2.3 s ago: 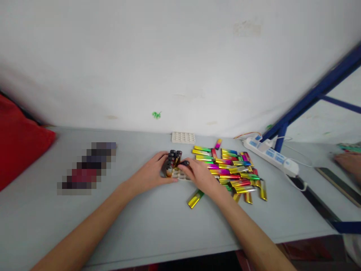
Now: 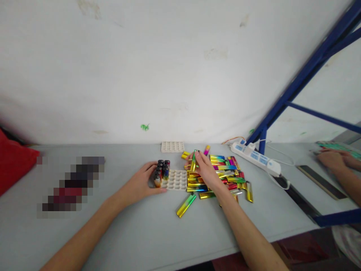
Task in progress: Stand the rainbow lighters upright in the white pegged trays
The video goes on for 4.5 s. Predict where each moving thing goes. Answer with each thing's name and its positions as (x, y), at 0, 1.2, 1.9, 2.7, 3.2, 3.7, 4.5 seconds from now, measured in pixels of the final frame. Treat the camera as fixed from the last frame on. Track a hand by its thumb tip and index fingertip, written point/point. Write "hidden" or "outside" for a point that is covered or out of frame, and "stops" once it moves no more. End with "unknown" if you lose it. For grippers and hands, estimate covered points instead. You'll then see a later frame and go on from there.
green and gold lighter: (194, 160) hidden (169, 176) (165, 176) stops
red and gold lighter: (203, 161) (203, 161) (203, 161) (203, 161) (202, 154) (196, 162) (189, 169)

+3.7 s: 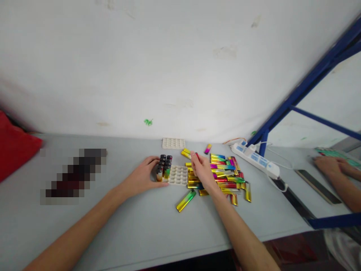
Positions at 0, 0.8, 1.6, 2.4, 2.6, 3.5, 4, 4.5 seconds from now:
red and gold lighter: (199, 159) (191, 165) (171, 174) (166, 175) stops
silver and gold lighter: hidden hidden hidden hidden hidden (213, 148) (183, 160) (186, 163)
right hand: (189, 150)/(193, 164) (181, 159)/(187, 170) (170, 174)/(174, 179) (212, 152)/(211, 159) (224, 166)/(222, 167) (217, 140)/(214, 142) (176, 156)/(186, 167) (176, 159)/(185, 170)

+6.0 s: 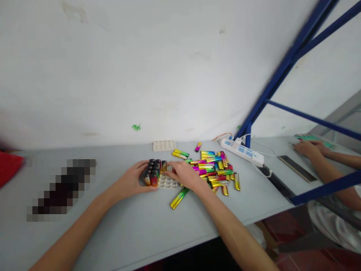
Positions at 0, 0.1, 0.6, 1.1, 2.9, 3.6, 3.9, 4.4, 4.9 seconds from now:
blue and gold lighter: hidden (209, 159) (212, 157) (212, 153) (178, 165) (169, 167) (165, 168) stops
right hand: (162, 173)/(165, 170) (164, 170)/(166, 167) (210, 159)/(208, 157) (211, 154)/(209, 152) (175, 153)/(175, 170) (163, 167)/(170, 173) (159, 171)/(166, 173) (181, 153)/(182, 157) (179, 159)/(179, 156)

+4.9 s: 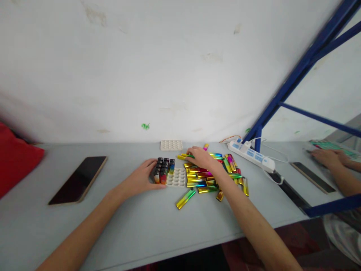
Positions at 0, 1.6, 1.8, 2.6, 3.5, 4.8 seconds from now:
green and gold lighter: (188, 155) (189, 158) (185, 156) (173, 171) (173, 168) (173, 168)
silver and gold lighter: (184, 158) (184, 158) (184, 158) hidden (185, 160) (192, 155)
right hand: (185, 159)/(186, 157) (186, 146)/(186, 164) (184, 148)/(179, 161) (171, 172)/(176, 171) (188, 158)/(187, 158) (184, 149)/(187, 162)

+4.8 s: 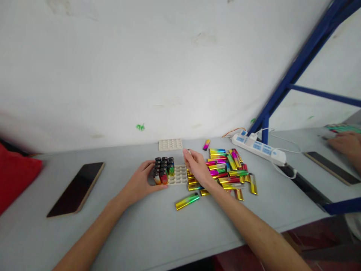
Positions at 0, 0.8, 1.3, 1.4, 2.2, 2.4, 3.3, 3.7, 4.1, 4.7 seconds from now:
silver and gold lighter: (190, 154) (179, 162) (174, 173) (173, 173) (172, 174) (172, 174) (172, 174) (172, 174) (172, 174) hidden
green and gold lighter: (187, 201) (187, 201) (187, 201) (187, 201) (187, 197) (183, 172) (189, 162) (179, 169) (172, 176) (163, 178)
right hand: (182, 148)/(186, 161) (173, 161)/(182, 169) (165, 177)/(181, 180) (164, 179)/(180, 180) (189, 202)/(191, 196) (184, 171)/(189, 168) (183, 160)/(193, 170) (176, 168)/(183, 177) (173, 180)/(179, 182) (176, 172)/(187, 179)

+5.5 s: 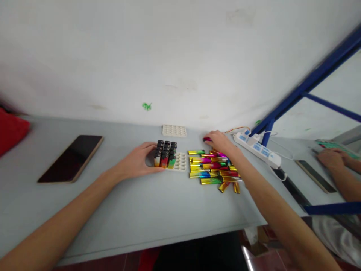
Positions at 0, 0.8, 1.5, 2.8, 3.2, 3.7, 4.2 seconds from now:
magenta and gold lighter: (208, 139) (190, 147) (197, 149) (179, 154) stops
green and gold lighter: (196, 152) (196, 152) (196, 152) (196, 152) (196, 152) (198, 139) (195, 146)
right hand: (205, 142)/(203, 141) (182, 147)/(183, 147) (185, 146)/(195, 155) (176, 160)/(178, 160) (200, 152)/(195, 149) (199, 140)/(197, 140) (187, 141)/(188, 152)

